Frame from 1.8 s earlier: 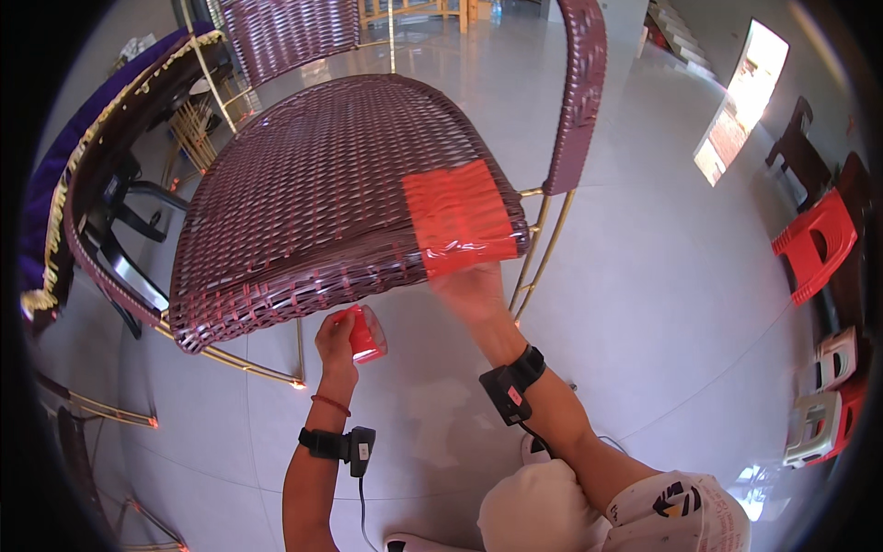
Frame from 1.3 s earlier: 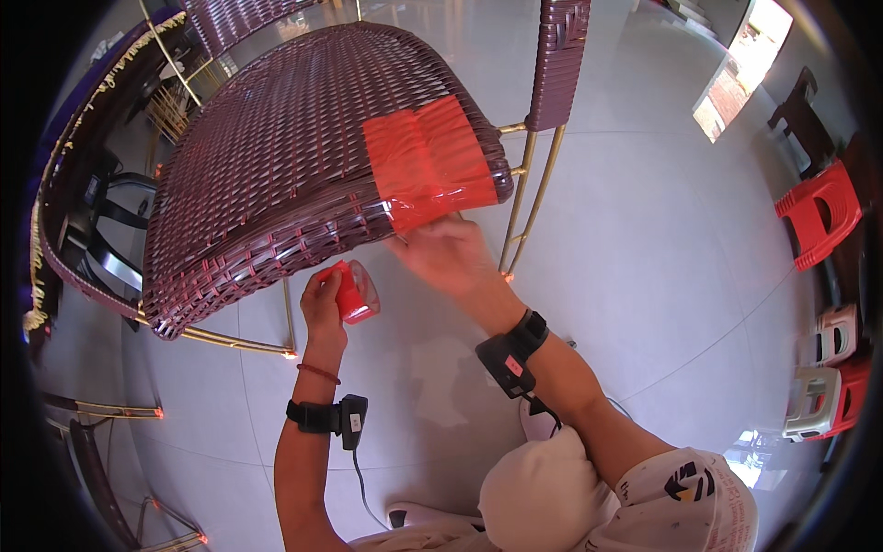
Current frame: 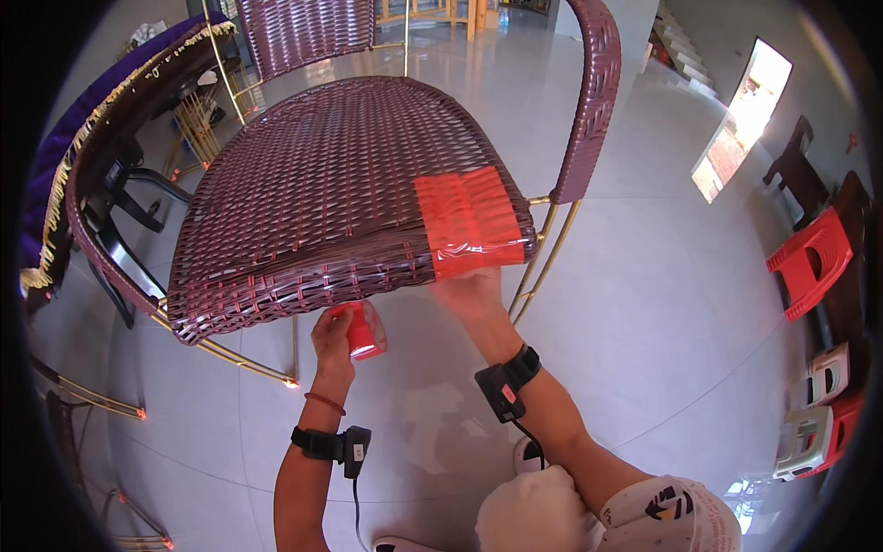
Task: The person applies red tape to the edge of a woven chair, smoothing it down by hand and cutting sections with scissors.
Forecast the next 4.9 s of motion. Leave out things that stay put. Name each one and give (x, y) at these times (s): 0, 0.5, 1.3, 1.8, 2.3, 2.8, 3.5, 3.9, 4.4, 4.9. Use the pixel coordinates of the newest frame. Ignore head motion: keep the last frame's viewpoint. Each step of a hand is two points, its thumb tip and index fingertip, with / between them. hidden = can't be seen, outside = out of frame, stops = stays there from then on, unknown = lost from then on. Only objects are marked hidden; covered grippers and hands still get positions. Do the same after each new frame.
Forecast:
red tape roll: (362, 331) (365, 327) (377, 329) (381, 329) (386, 330) (382, 329) (390, 328) (435, 356) (456, 367) (467, 380)
left hand: (348, 308)/(349, 305) (348, 302)/(349, 301) (362, 301)/(363, 302) (371, 302)/(372, 298) (373, 301)/(375, 297) (371, 301)/(374, 298) (390, 305)/(393, 302) (438, 328)/(448, 332) (470, 362)/(472, 338) (481, 390)/(449, 310)
right hand: (456, 269)/(446, 218) (480, 264)/(475, 207) (416, 219)/(422, 169) (471, 274)/(488, 184) (378, 288)/(393, 199) (429, 260)/(460, 179) (481, 318)/(461, 297) (450, 346)/(442, 321) (470, 330)/(465, 323) (487, 347)/(477, 342)

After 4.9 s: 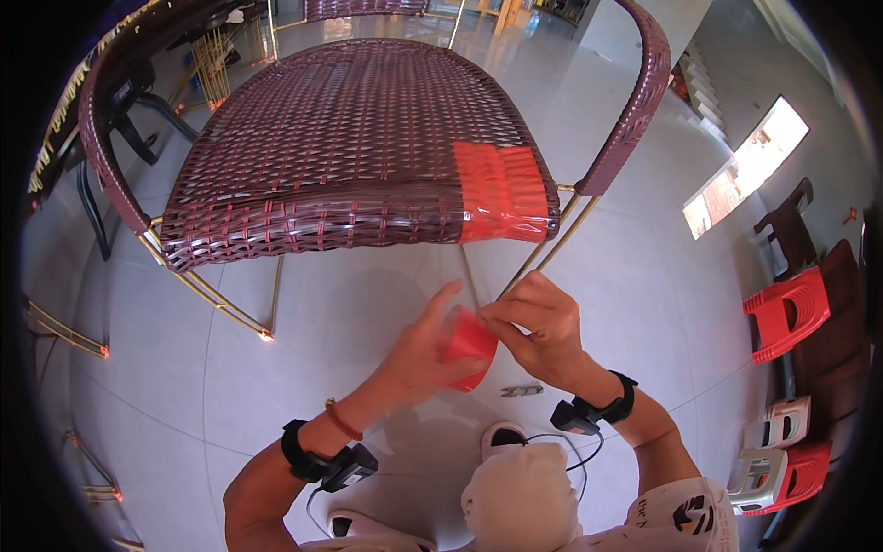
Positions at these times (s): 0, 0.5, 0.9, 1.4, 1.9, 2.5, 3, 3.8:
red tape roll: (466, 351) (438, 359) (432, 374) (448, 372) (447, 360) (442, 372) (441, 374) (438, 366)
left hand: (478, 362)/(455, 279) (459, 349)/(425, 295) (453, 343)/(459, 339) (452, 357)/(458, 354) (442, 354)/(449, 348) (439, 355)/(446, 365) (444, 356)/(446, 365) (443, 345)/(448, 359)
right hand: (491, 320)/(486, 313) (479, 276)/(477, 265) (482, 189)/(479, 182) (445, 133)/(447, 127) (405, 115)/(407, 100) (422, 117)/(420, 103) (416, 121)/(417, 108) (418, 142)/(421, 129)

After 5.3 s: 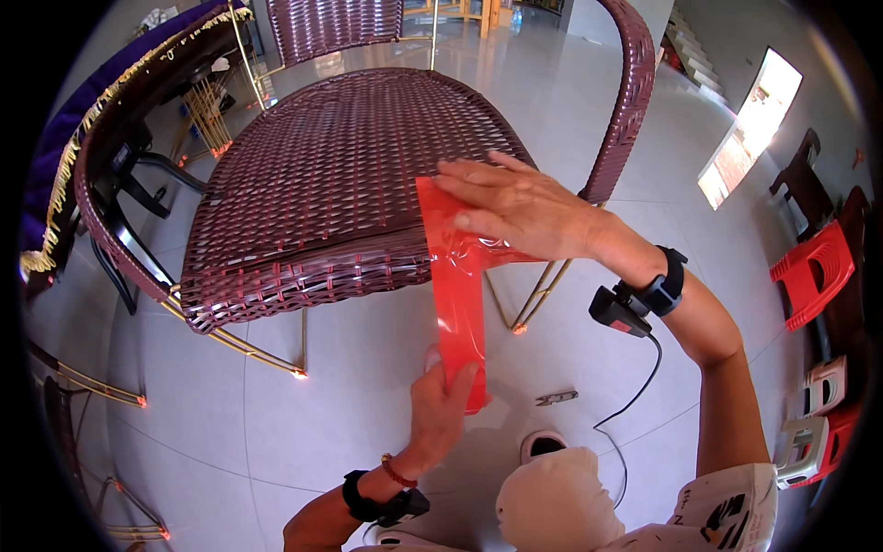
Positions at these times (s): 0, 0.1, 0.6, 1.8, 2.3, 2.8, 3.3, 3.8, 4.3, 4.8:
red tape roll: (459, 382) (461, 382) (465, 380) (465, 376) (468, 374) (466, 368) (487, 370) (447, 353) (454, 349) (456, 329)
left hand: (470, 364)/(477, 368) (471, 364)/(478, 368) (475, 365)/(479, 366) (477, 362)/(478, 365) (479, 360)/(481, 359) (479, 353)/(482, 358) (494, 348)/(485, 349) (456, 342)/(455, 345) (464, 330)/(437, 324) (462, 308)/(424, 283)
right hand: (459, 222)/(446, 179) (471, 212)/(469, 161) (414, 223)/(456, 160) (428, 240)/(427, 182) (411, 232)/(432, 203) (392, 261)/(411, 181) (212, 318)/(275, 249) (438, 492)/(396, 470) (550, 365)/(549, 363) (568, 413)/(559, 395)

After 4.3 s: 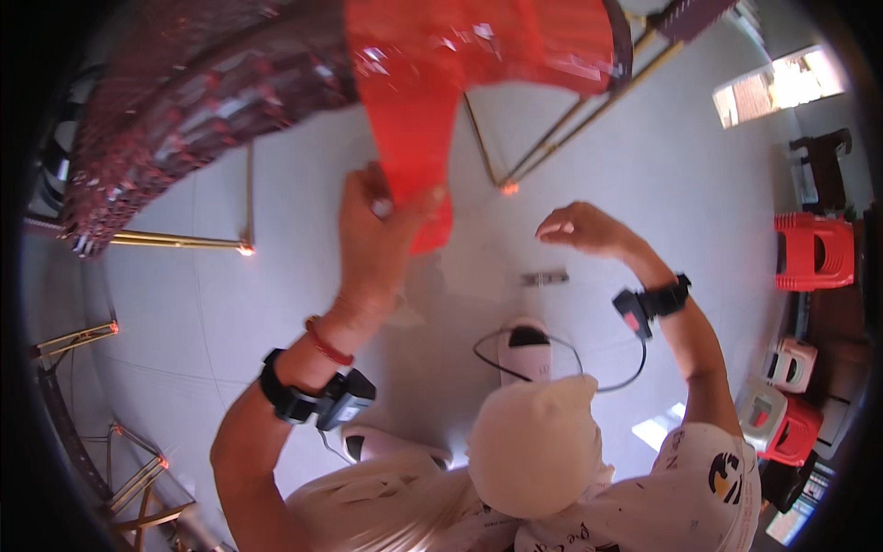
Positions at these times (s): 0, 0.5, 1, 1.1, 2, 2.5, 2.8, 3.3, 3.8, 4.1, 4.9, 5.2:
red tape roll: (417, 214) (419, 185) (431, 179) (429, 183) (435, 186) (438, 189) (434, 187) (433, 187) (432, 189) (433, 190) stops
small metal snip scissors: (545, 277) (541, 283) (539, 203) (528, 175) (480, 139) (468, 136) (476, 142) (473, 140) (469, 138) (461, 140) stops
left hand: (432, 187)/(394, 178) (429, 154)/(375, 120) (435, 143)/(421, 122) (430, 145)/(422, 127) (435, 149)/(435, 132) (439, 151)/(441, 136) (437, 149)/(437, 135) (436, 149)/(436, 133) (436, 150)/(436, 133) (435, 152)/(435, 133) (442, 154)/(438, 130) (447, 152)/(444, 135)
right hand: (542, 241)/(540, 237) (552, 296)/(545, 273) (553, 218)/(535, 218) (544, 175)/(527, 178) (476, 150)/(473, 134) (468, 147)/(465, 134) (473, 153)/(469, 140) (472, 153)/(469, 139) (462, 149)/(460, 138) (459, 151)/(454, 137) (451, 157)/(451, 140) (454, 149)/(452, 137)

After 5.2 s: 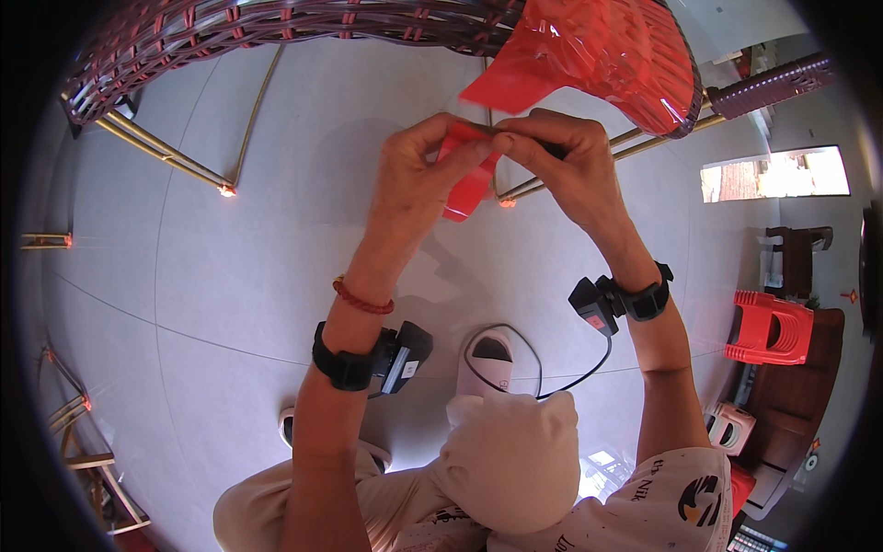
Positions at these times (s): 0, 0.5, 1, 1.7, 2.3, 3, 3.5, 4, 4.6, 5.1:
red tape roll: (466, 177) (360, 149) (312, 183) (309, 183) (318, 188) (320, 193) (315, 194) (322, 196) (319, 199) (329, 197)
small metal snip scissors: (512, 135) (512, 286) (547, 301) stops
left hand: (487, 147)/(484, 131) (378, 118)/(376, 117) (334, 159)/(328, 164) (329, 157)/(328, 155) (340, 164)/(338, 162) (339, 168)/(339, 168) (336, 169)/(337, 167) (341, 169)/(344, 170) (338, 174)/(338, 176) (347, 176)/(351, 177)
right hand: (499, 145)/(496, 134) (508, 294)/(512, 278) (477, 182)/(446, 161) (492, 100)/(494, 75) (504, 54)/(520, 36) (531, 55)/(501, 28) (546, 36)/(519, 5) (544, 38)/(520, 10) (547, 168)/(543, 159) (510, 93)/outside

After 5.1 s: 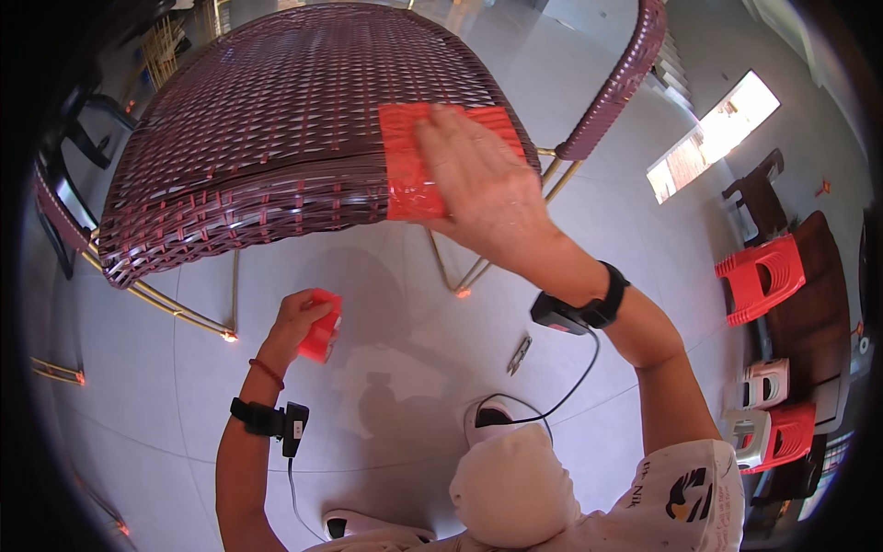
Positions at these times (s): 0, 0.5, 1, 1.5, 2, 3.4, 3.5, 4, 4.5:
red tape roll: (320, 326) (330, 309) (365, 321) (393, 330) (392, 347) (378, 346) (377, 351) (386, 350) (382, 365)
left hand: (330, 306)/(333, 306) (340, 290)/(342, 291) (361, 280)/(379, 296) (409, 327)/(408, 295) (409, 332)/(382, 279) (388, 334)/(386, 351) (381, 323)/(391, 345) (409, 355)/(399, 348) (393, 343)/(399, 352)
right hand: (422, 218)/(429, 129) (423, 231)/(445, 107) (385, 304)/(362, 270) (408, 293)/(405, 288) (421, 302)/(416, 298) (365, 130)/(366, 117) (360, 118)/(365, 103) (340, 81)/(347, 73) (344, 65)/(342, 57)

